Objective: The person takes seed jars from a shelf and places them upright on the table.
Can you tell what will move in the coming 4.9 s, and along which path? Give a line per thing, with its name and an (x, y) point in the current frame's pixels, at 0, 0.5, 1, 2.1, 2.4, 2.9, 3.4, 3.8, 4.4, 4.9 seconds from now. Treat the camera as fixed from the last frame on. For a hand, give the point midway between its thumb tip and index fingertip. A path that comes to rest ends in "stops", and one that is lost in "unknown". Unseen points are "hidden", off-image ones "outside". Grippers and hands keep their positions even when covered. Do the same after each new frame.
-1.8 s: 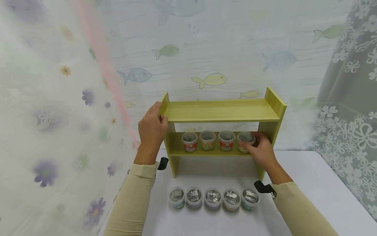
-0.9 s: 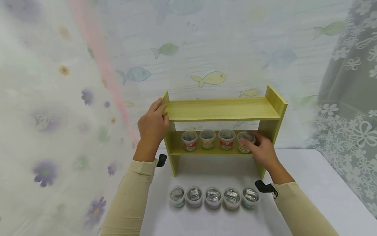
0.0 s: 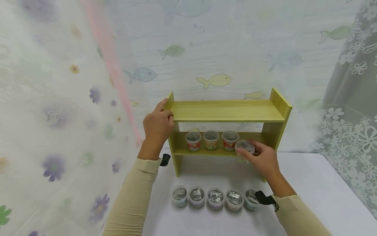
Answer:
seed jar with yellow label: (244, 151) (230, 162) (213, 177) (184, 203) (180, 207) (176, 215) stops
right hand: (241, 146) (225, 158) (208, 174) (178, 200) (175, 204) (171, 213) (172, 213) (173, 213) (177, 213) (187, 197)

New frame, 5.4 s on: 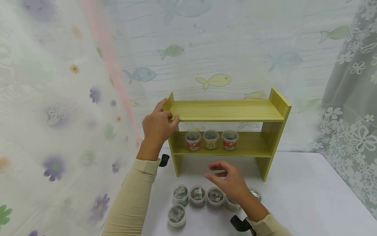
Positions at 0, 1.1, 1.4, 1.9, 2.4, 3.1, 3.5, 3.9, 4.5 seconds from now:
right hand: (205, 170) (234, 143) (232, 136) (229, 135) (227, 135) (226, 137) (227, 138) (226, 139) (226, 142)

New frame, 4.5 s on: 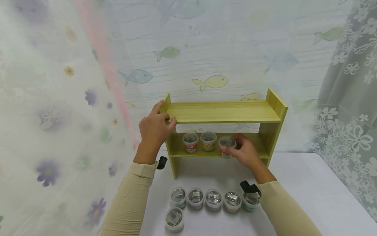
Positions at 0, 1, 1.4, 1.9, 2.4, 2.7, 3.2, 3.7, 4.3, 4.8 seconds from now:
seed jar with red label: (227, 146) (221, 159) (215, 168) (207, 180) (200, 194) (197, 200) (194, 212) stops
right hand: (224, 144) (217, 158) (212, 167) (204, 179) (198, 192) (194, 200) (191, 213) (190, 215) (191, 211) (192, 209)

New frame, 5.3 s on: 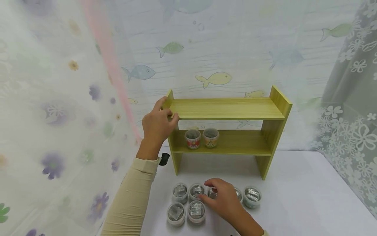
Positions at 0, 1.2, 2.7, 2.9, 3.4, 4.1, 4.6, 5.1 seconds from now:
seed jar with yellow label: (211, 138) (211, 138) (211, 137) (211, 137) (211, 138) (213, 141) (213, 145) (213, 148)
right hand: (199, 191) (214, 152) (210, 134) (210, 133) (210, 134) (210, 138) (211, 141) (211, 146)

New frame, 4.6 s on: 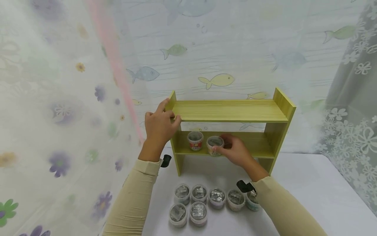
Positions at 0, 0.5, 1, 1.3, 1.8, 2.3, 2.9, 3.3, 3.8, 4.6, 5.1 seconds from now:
seed jar with yellow label: (215, 146) (215, 149) (218, 157) (217, 162) (219, 173) (221, 187) (221, 206) (221, 214) (220, 219) stops
right hand: (213, 142) (214, 147) (215, 155) (216, 161) (218, 171) (220, 185) (220, 204) (220, 212) (218, 217) stops

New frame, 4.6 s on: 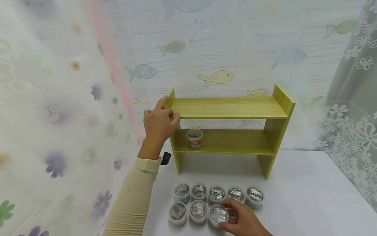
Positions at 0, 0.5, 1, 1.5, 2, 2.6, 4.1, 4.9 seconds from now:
seed jar with red label: (195, 138) (195, 138) (195, 138) (195, 138) (195, 138) (195, 139) (199, 140) (207, 142)
right hand: (217, 214) (217, 215) (216, 203) (206, 169) (203, 149) (199, 137) (195, 138) (204, 141)

